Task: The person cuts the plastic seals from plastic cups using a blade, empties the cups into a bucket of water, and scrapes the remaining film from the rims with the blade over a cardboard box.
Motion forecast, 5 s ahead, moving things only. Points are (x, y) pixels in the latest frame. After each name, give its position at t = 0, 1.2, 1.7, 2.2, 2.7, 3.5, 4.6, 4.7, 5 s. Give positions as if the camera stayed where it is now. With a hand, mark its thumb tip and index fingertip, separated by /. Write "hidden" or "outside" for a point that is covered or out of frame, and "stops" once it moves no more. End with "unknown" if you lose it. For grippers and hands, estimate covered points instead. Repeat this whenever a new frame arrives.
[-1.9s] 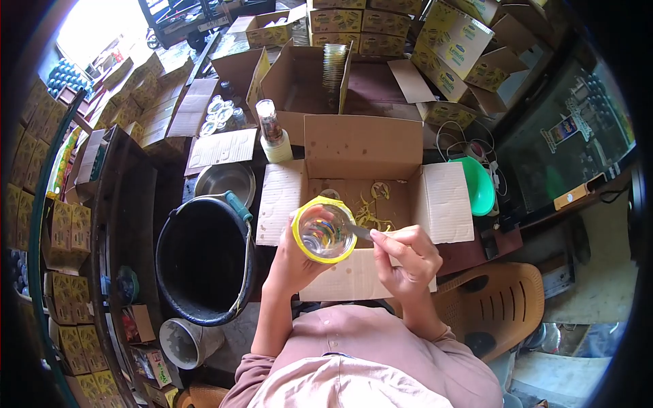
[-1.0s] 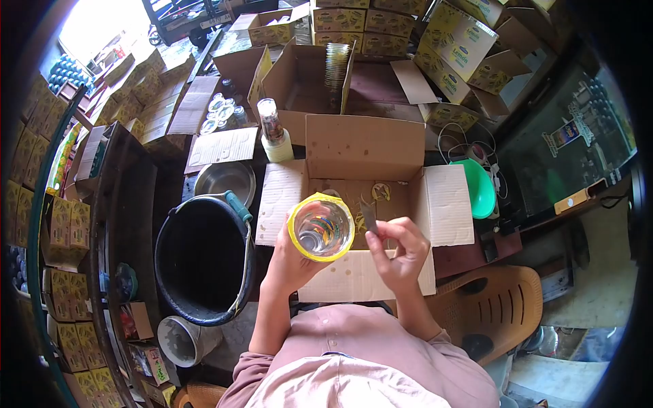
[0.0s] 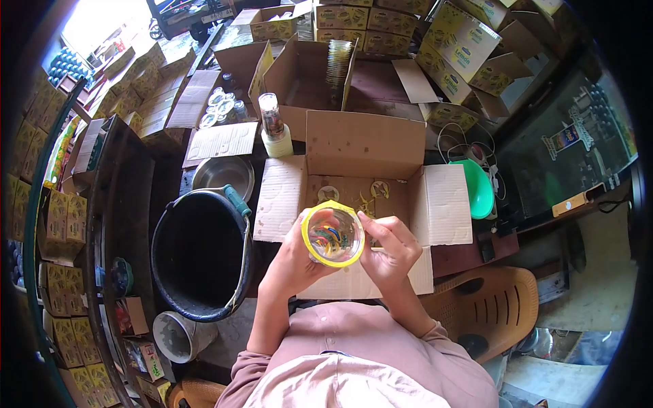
left hand: (346, 261)/(329, 213) (349, 264)/(333, 216) (351, 270)/(339, 223) (346, 261)/(321, 216) (348, 260)/(331, 211) (354, 266)/(342, 218) (350, 261)/(328, 212) (350, 262)/(330, 214) (351, 269)/(341, 218)
right hand: (361, 227)/(360, 216) (367, 240)/(372, 231) (367, 238)/(369, 229) (368, 243)/(371, 233) (370, 237)/(372, 225) (368, 234)/(371, 223) (360, 240)/(372, 239) (363, 236)/(374, 233) (364, 236)/(374, 232)

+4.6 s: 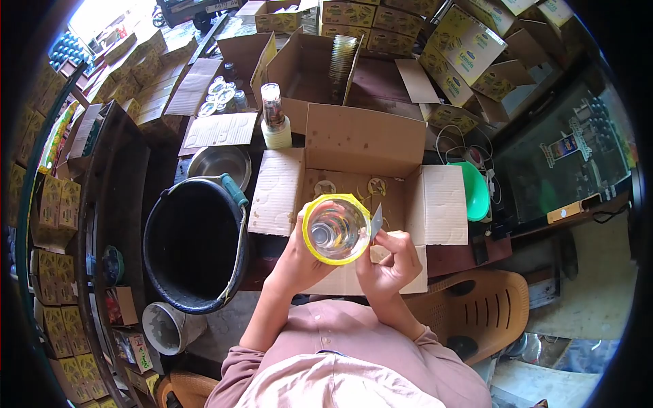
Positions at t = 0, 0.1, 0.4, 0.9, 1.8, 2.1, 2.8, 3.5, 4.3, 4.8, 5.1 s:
clear plastic cup with yellow rim: (336, 230) (339, 233) (340, 235) (331, 230) (341, 244) (337, 245) (338, 243) (339, 246) (342, 241) (344, 242) (343, 233)
small metal blade: (377, 221) (378, 215) (376, 212) (373, 234) (388, 235) (386, 236) (383, 234) (386, 232) (381, 220) (380, 216) (382, 212)
left hand: (349, 255)/(329, 204) (349, 256)/(332, 206) (350, 263)/(342, 211) (352, 262)/(336, 206) (348, 271)/(335, 218) (347, 273)/(331, 218) (344, 271)/(332, 217) (339, 278)/(335, 222) (350, 273)/(345, 214) (348, 280)/(352, 215) (355, 270)/(342, 201)
right hand: (361, 234)/(373, 233) (364, 230)/(376, 228) (365, 231)/(375, 227) (363, 248)/(374, 242) (367, 249)/(386, 249) (369, 249)/(384, 246) (368, 250)/(382, 249) (373, 245)/(385, 241) (372, 235)/(384, 234) (373, 231)/(385, 230) (376, 228)/(385, 222)

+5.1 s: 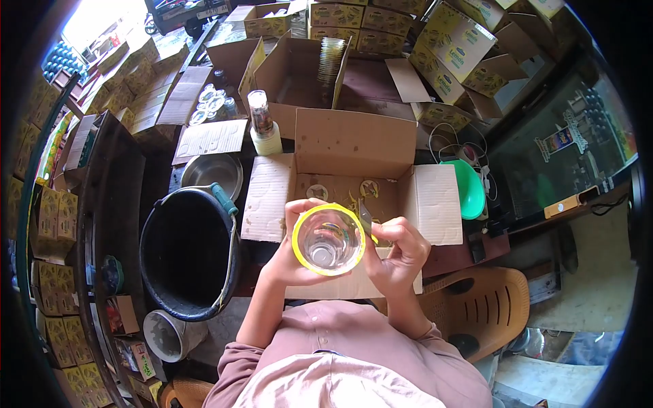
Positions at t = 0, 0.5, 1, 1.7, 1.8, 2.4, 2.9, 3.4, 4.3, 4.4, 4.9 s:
clear plastic cup with yellow rim: (329, 240) (322, 232) (322, 236) (324, 240) (324, 239) (316, 228) (318, 227) (323, 233) (327, 239) (327, 239) (322, 237)
small metal blade: (365, 218) (364, 223) (365, 235) (362, 226) (362, 225) (359, 234) (359, 230) (367, 227) stops
left hand: (342, 277)/(326, 208) (343, 262)/(319, 211) (341, 266)/(317, 216) (335, 270)/(320, 220) (335, 270)/(321, 220) (334, 257)/(318, 214) (334, 256)/(328, 224) (335, 259)/(319, 221) (335, 272)/(326, 228) (335, 273)/(331, 233) (331, 269)/(317, 216)
right hand: (360, 234)/(369, 228) (355, 240)/(369, 238) (354, 249)/(367, 246) (356, 241)/(365, 238) (355, 241)/(366, 238) (350, 252)/(361, 247) (346, 248)/(361, 245) (351, 245)/(366, 243) (361, 246)/(371, 241) (360, 245)/(371, 240) (361, 243)/(373, 245)

